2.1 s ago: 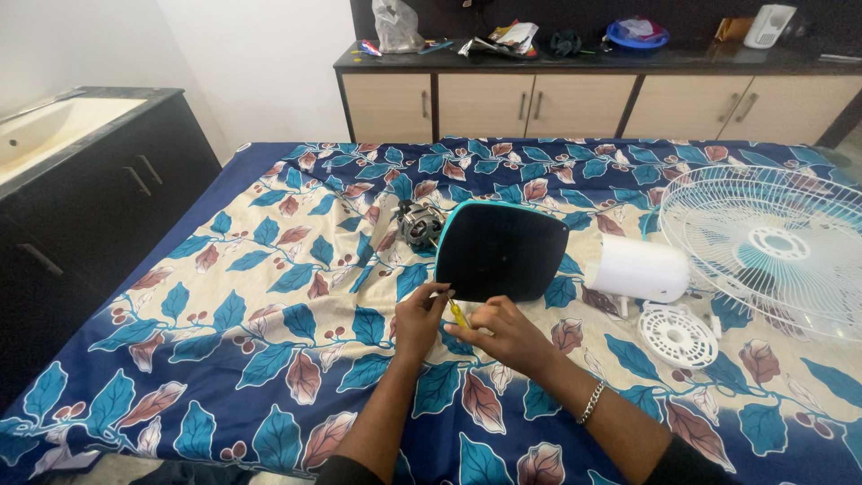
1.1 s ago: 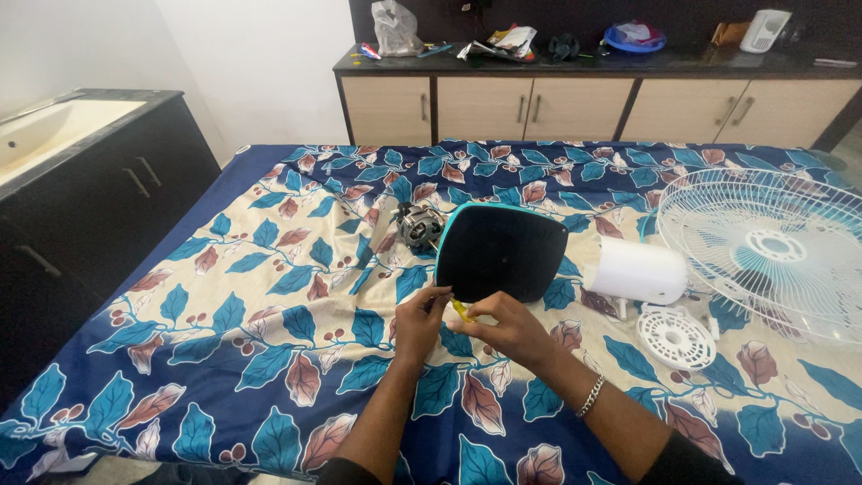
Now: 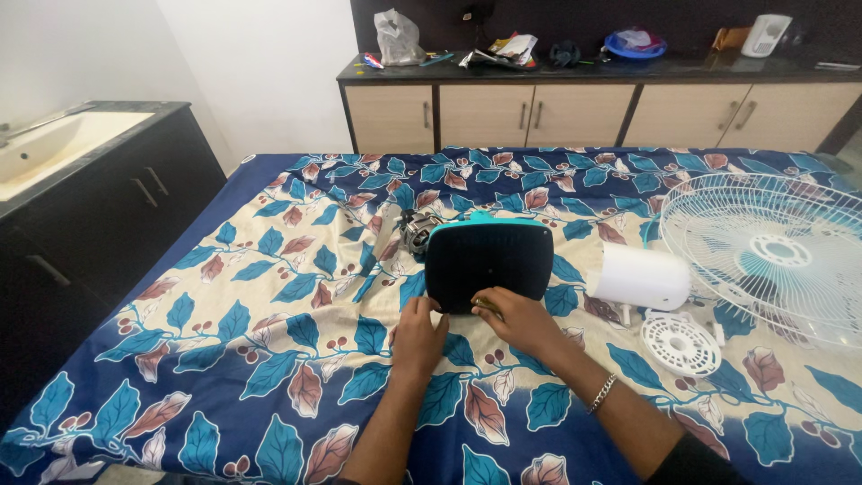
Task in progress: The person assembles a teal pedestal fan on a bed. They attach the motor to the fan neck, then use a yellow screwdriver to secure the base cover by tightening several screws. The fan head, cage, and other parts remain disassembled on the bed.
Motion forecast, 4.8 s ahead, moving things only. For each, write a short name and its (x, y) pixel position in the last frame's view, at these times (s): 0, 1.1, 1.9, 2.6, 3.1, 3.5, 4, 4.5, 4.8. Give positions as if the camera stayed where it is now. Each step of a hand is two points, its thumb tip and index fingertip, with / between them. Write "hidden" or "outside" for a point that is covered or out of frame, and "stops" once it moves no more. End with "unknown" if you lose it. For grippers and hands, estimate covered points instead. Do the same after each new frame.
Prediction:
yellow screwdriver: (488, 306) (471, 304) (454, 309) (461, 309) (474, 303) (506, 306) (544, 335) (569, 287) (551, 291)
left hand: (445, 315)/(435, 305) (442, 313)/(437, 306) (442, 312)/(430, 306) (443, 310)/(436, 305) (452, 314)/(447, 307) (489, 323)/(481, 305) (480, 292)/(468, 288) (455, 289)/(427, 278) (441, 284)/(428, 276)
right hand: (474, 311)/(477, 300) (464, 312)/(466, 301) (458, 317)/(451, 304) (457, 313)/(450, 301) (462, 310)/(464, 306) (494, 313)/(492, 316) (539, 346)/(537, 348) (542, 299)/(556, 282) (525, 294)/(539, 276)

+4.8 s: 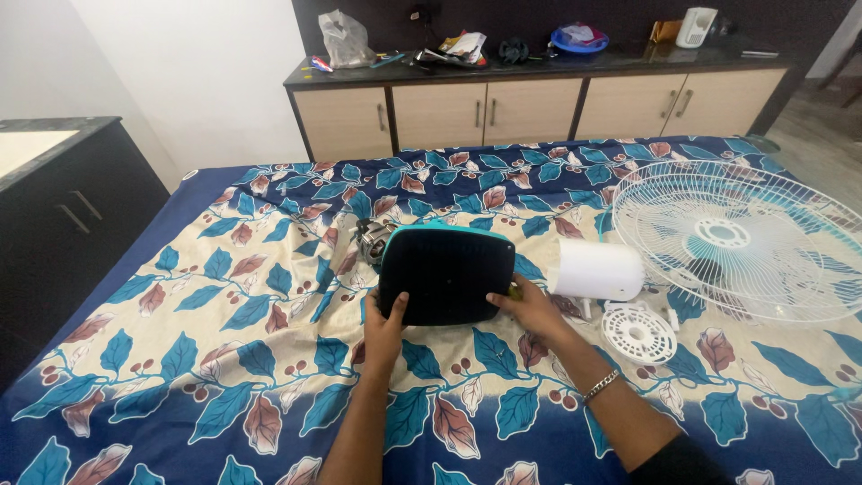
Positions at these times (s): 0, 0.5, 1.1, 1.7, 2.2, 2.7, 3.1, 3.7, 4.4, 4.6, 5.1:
yellow screwdriver: (515, 291) (493, 278) (508, 284) (561, 256) (522, 284) (516, 278) (510, 268) (501, 262) stops
black base cover: (446, 276) (416, 259) (430, 280) stops
teal fan base with motor: (431, 226) (414, 206) (439, 231) (395, 242) stops
left hand: (403, 294)/(390, 287) (412, 297)/(409, 294) (469, 287)/(463, 274) (489, 254)/(488, 239) (484, 251)/(485, 238) (490, 254)/(491, 245) (488, 248)/(488, 248) (487, 253)/(490, 246) (490, 254)/(491, 246) (492, 257)/(500, 237) (485, 252)/(492, 250)
right hand: (489, 296)/(502, 276) (467, 280)/(481, 266) (485, 295)/(492, 273) (564, 239)/(540, 251) (504, 278)/(518, 270) (499, 279)/(505, 263) (495, 282)/(509, 257) (507, 283)/(497, 268) (513, 289)/(509, 275) (518, 289)/(506, 278) (508, 288)/(505, 264)

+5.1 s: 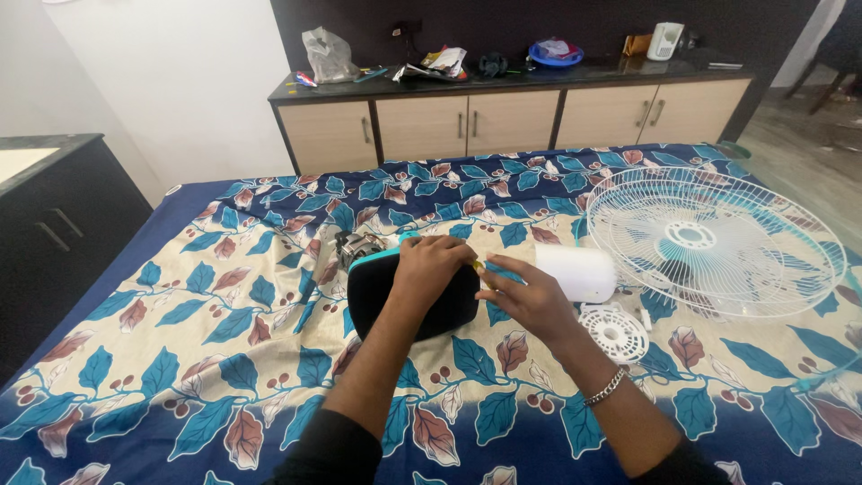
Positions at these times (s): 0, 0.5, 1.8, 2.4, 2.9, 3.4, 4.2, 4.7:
left hand: (463, 261)/(470, 259) (469, 268)/(480, 255) (469, 261)/(474, 259) (467, 261)/(471, 258) (469, 262)/(472, 258) (468, 264)/(471, 241) (467, 259)/(467, 256) (461, 255)/(466, 250)

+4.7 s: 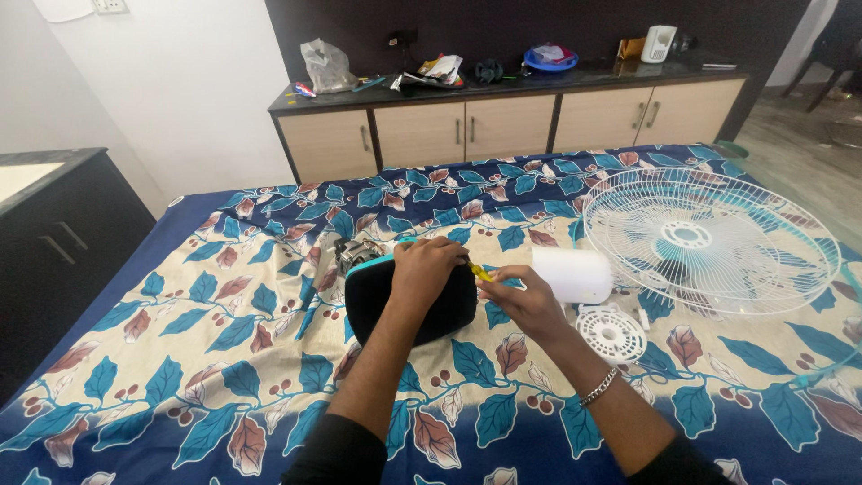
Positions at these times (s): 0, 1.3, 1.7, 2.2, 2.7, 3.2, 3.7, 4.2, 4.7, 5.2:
yellow screwdriver: (482, 273) (475, 269) (479, 272) (486, 273) (484, 271) (486, 274) (484, 282) (501, 270) (490, 292) (486, 287)
teal fan base with motor: (376, 260) (376, 262) (375, 261) (375, 262) (377, 262) (375, 262) (376, 260) (377, 260) (387, 257) (398, 250)
left hand: (459, 260)/(463, 255) (457, 259)/(463, 255) (458, 259)/(463, 255) (458, 260)/(463, 255) (459, 259)/(464, 255) (458, 259)/(464, 255) (459, 258)/(463, 255) (461, 258)/(456, 256) (461, 258)/(449, 251) (458, 242)/(456, 240)
right hand: (483, 299)/(479, 282) (486, 290)/(481, 275) (483, 296)/(479, 274) (486, 294)/(482, 275) (488, 290)/(483, 270) (484, 296)/(477, 278) (490, 292)/(479, 277) (494, 276)/(493, 271) (477, 294)/(480, 292) (472, 291)/(477, 288)

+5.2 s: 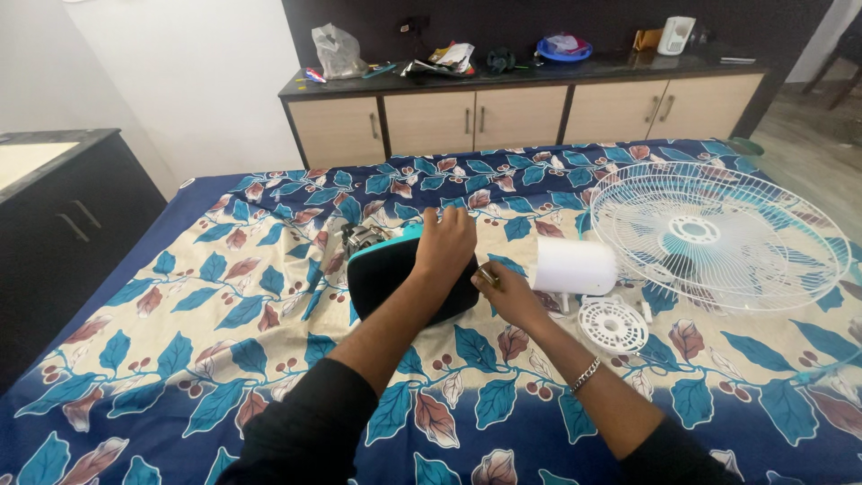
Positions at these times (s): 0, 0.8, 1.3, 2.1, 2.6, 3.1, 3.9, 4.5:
yellow screwdriver: (488, 276) (491, 255) (496, 291) (499, 339) (498, 277) (505, 267) (483, 350) (473, 356)
black base cover: (412, 284) (413, 286) (414, 289) (418, 289) (424, 287) (438, 283) (387, 377) (400, 386)
teal fan base with motor: (401, 237) (402, 237) (413, 237) (410, 239) (414, 237) (426, 236) (427, 269) (427, 269)
left hand: (461, 231)/(460, 229) (468, 246)/(461, 238) (482, 306)/(483, 294) (380, 295)/(341, 286) (389, 295)/(356, 294) (404, 293)/(373, 288) (322, 388)/(342, 375) (323, 368)/(331, 344)
right hand: (474, 279)/(479, 277) (473, 258)/(477, 253) (488, 299)/(481, 303) (493, 360)/(488, 347) (475, 292)/(489, 266) (478, 279)/(493, 264) (483, 374)/(474, 351) (483, 374)/(473, 364)

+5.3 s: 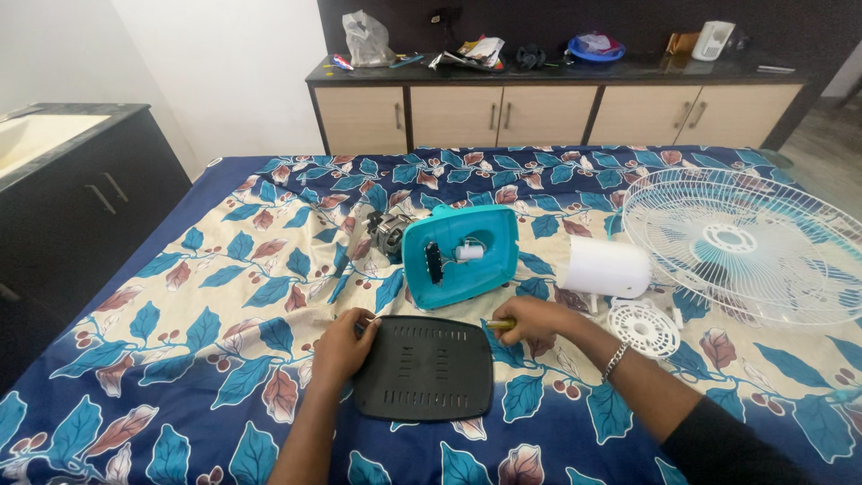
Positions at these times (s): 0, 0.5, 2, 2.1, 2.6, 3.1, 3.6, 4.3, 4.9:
yellow screwdriver: (500, 325) (468, 328) (457, 310) (456, 311) (467, 309) (530, 252) (516, 253) (542, 272) (499, 268)
black base cover: (424, 368) (423, 367) (266, 360) (250, 360) (218, 351) (225, 345) stops
teal fan base with motor: (461, 255) (461, 255) (461, 255) (461, 255) (461, 255) (465, 251) (459, 253) (469, 272) (474, 270)
left hand: (377, 324)/(370, 319) (376, 323)/(373, 314) (192, 376)/(198, 373) (174, 378)/(181, 378) (147, 374)/(147, 378) (262, 291)/(237, 284) (420, 287)/(404, 262) (421, 301)/(398, 271) (442, 274)/(437, 252)
right hand: (505, 343)/(503, 338) (477, 344)/(469, 335) (443, 327)/(454, 318) (444, 327)/(453, 319) (454, 325)/(462, 316) (512, 256)/(517, 258) (501, 255)/(519, 239) (527, 274)/(532, 261) (498, 268)/(493, 268)

